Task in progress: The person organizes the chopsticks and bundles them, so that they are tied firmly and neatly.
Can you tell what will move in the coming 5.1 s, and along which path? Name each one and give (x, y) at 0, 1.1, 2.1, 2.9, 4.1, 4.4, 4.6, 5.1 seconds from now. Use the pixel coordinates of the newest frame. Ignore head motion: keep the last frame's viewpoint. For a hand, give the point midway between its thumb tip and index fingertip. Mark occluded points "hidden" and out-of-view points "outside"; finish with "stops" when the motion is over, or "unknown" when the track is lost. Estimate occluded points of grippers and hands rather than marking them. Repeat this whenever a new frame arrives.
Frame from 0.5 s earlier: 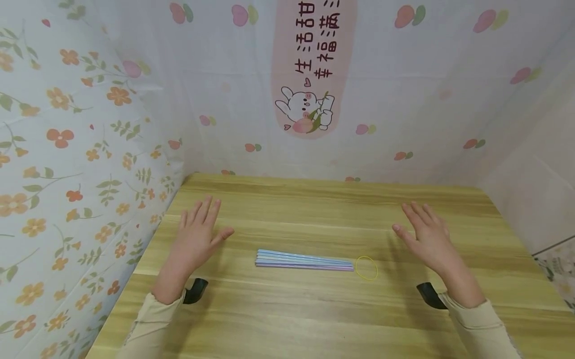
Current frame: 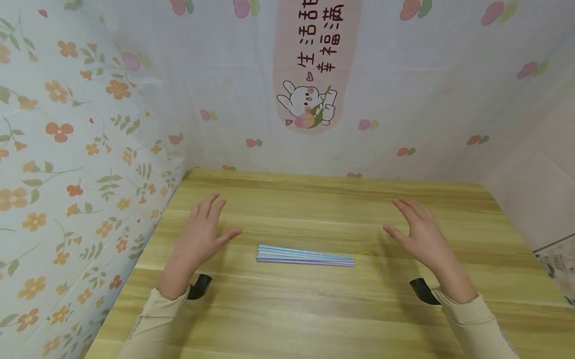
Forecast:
left hand: (234, 216) (254, 225) (268, 239) (280, 247) (279, 257) stops
right hand: (393, 214) (361, 233) (344, 246) (332, 255) (327, 260) stops

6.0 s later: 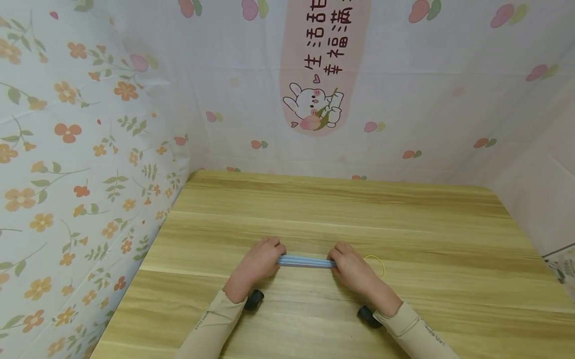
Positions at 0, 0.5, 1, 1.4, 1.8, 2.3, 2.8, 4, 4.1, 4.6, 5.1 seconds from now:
bundle of pastel chopsticks: (306, 261) (306, 262) (307, 262) (308, 259) (307, 258) (309, 256) (310, 255) (310, 250) stops
left hand: (284, 261) (282, 263) (284, 264) (286, 263) (285, 261) (287, 256) (291, 257) (287, 249) (285, 248) (285, 247) (280, 245)
right hand: (334, 266) (335, 266) (338, 266) (338, 265) (337, 263) (339, 262) (341, 262) (345, 250) stops

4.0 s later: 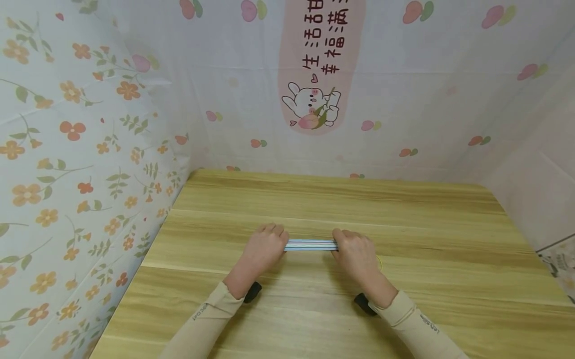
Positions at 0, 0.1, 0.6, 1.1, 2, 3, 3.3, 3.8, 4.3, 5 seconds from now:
bundle of pastel chopsticks: (309, 245) (310, 245) (310, 244) (310, 241) (307, 236) (308, 234) (307, 233) (309, 230) stops
left hand: (286, 245) (284, 244) (284, 243) (280, 241) (277, 232) (280, 229) stops
right hand: (343, 245) (343, 245) (343, 246) (346, 243) (349, 216) (347, 216) (347, 217) (357, 208) (353, 209) (353, 207)

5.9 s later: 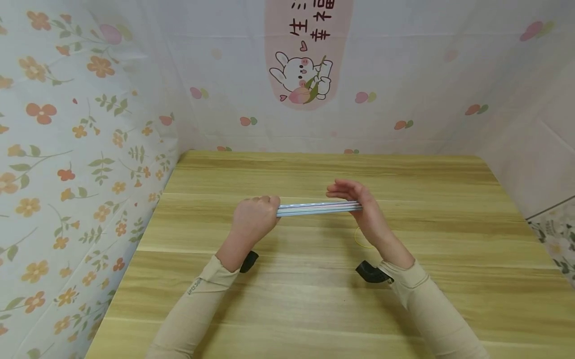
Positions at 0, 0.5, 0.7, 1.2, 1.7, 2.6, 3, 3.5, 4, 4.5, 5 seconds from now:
left hand: (274, 210) (276, 209) (278, 209) (280, 204) (286, 200) (275, 208) (279, 209) (280, 210) (277, 206) stops
right hand: (349, 183) (355, 180) (355, 180) (351, 180) (349, 181) (344, 184) (343, 185) (345, 183) (366, 182) (371, 242) (367, 247)

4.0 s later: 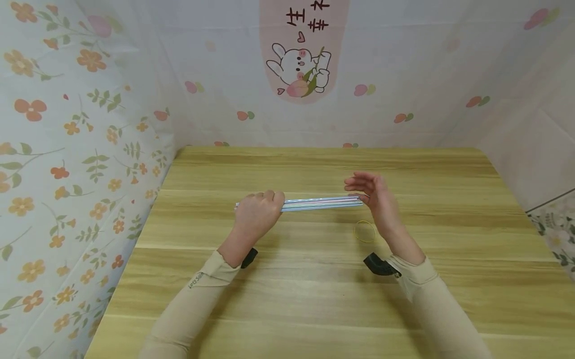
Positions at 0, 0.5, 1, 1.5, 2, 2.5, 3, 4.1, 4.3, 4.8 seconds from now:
yellow rubber band: (364, 232) (364, 232) (362, 229) (367, 222) (372, 220) (377, 200) (356, 203) (342, 210) (339, 218) (348, 213)
right hand: (365, 177) (371, 238) (366, 242) (370, 226) (374, 216) (374, 193) (357, 195) (347, 230) (335, 238) (356, 214)

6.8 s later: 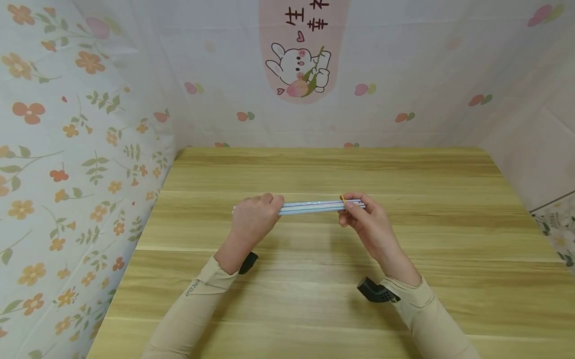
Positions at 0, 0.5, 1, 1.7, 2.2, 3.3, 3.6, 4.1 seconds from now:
yellow rubber band: (343, 201) (343, 204) (343, 205) (343, 207) (345, 215) (345, 215) (348, 213) (351, 213)
right hand: (348, 201) (359, 198) (361, 201) (354, 214) (354, 231) (350, 219) (357, 214) (361, 209)

